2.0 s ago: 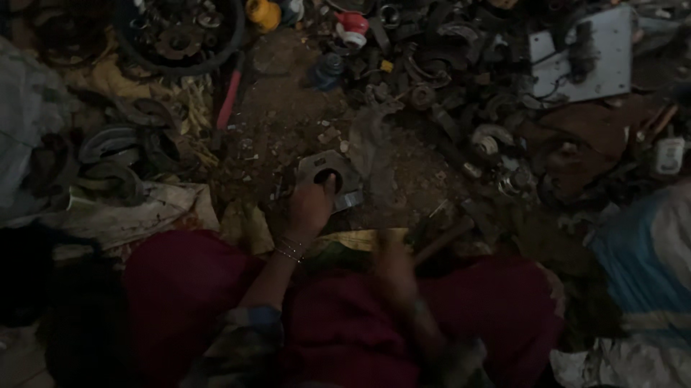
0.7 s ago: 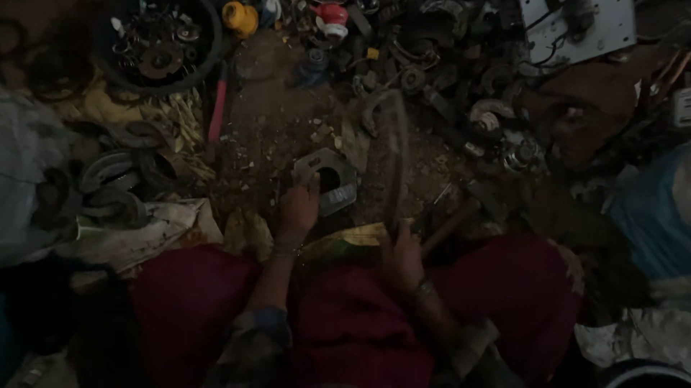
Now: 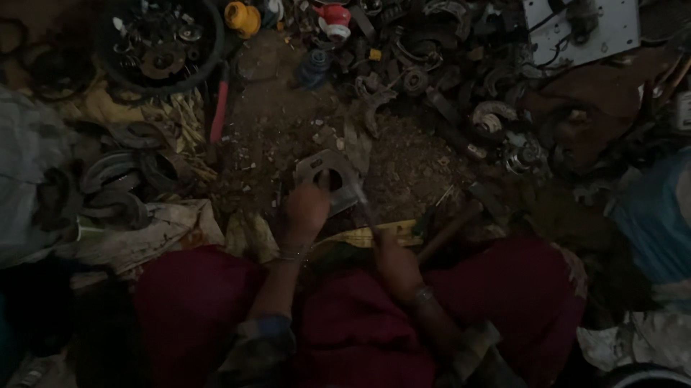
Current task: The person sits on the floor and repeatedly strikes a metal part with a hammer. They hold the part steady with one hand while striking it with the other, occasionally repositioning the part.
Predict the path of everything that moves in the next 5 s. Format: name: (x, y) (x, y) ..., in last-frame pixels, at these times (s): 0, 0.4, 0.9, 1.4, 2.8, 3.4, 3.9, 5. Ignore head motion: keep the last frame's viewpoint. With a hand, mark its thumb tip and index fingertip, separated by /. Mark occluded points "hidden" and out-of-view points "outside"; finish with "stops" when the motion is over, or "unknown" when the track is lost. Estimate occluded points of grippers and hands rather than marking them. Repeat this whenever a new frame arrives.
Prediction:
curved machete-like metal blade: (360, 194) (446, 171) (446, 180) (433, 162) (401, 184) (494, 168) (422, 154) (390, 179)
left hand: (325, 178)/(316, 207) (333, 183)/(323, 182) (332, 177)/(321, 210) (330, 176)/(322, 205) (321, 173)/(319, 202) (318, 172)/(308, 202) (316, 177)/(309, 208) (312, 177)/(307, 198)
right hand: (380, 252)/(386, 238) (398, 243)/(407, 234) (397, 247)/(406, 233) (396, 238)/(406, 229) (396, 243)/(406, 227) (410, 245)/(422, 231) (399, 243)/(406, 226) (385, 244)/(388, 236)

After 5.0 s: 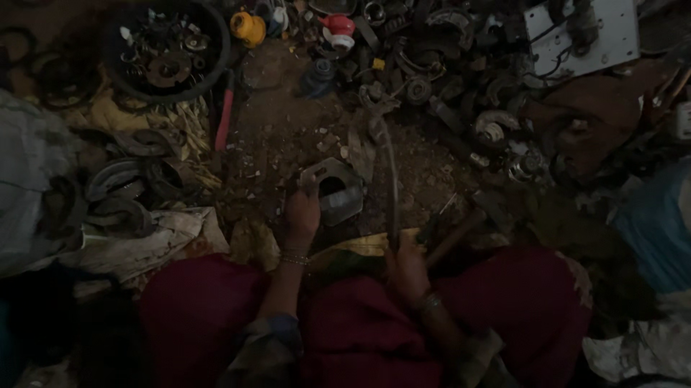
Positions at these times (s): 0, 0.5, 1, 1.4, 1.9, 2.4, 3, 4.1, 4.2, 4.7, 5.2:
curved machete-like metal blade: (393, 185) (363, 199) (359, 200) (383, 199) (372, 199) (367, 207) (401, 167) (384, 193) (369, 203) (375, 197) (394, 183)
left hand: (315, 183)/(309, 204) (309, 185)/(304, 210) (315, 180)/(308, 200) (315, 182)/(309, 211) (319, 188)/(311, 206) (319, 185)/(307, 191) (320, 189)/(310, 186) (323, 186)/(314, 190) (324, 184)/(323, 190) (325, 179)/(323, 190) (324, 178)/(316, 187)
right hand: (388, 251)/(391, 242) (375, 256)/(382, 243) (373, 258)/(379, 246) (382, 262)/(385, 249) (390, 268)/(390, 244) (388, 260)/(395, 248) (399, 252)/(406, 239) (388, 255)/(404, 236) (387, 258)/(399, 237) (388, 252)/(395, 241) (394, 248)/(406, 230)

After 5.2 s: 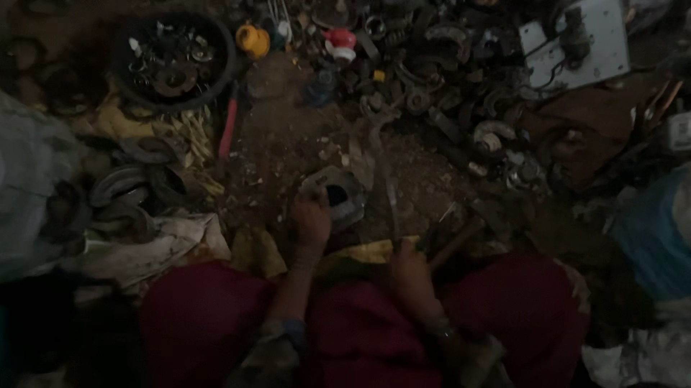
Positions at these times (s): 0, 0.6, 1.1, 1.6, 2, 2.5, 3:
curved machete-like metal blade: (390, 192) (430, 181) (443, 198) (395, 196) (395, 189) (375, 200) (392, 198)
left hand: (321, 187)/(314, 196) (321, 184)/(315, 201) (322, 186)/(316, 201) (324, 185)/(320, 201) (323, 187)/(317, 209) (324, 192)/(315, 206) (320, 191)/(313, 221)

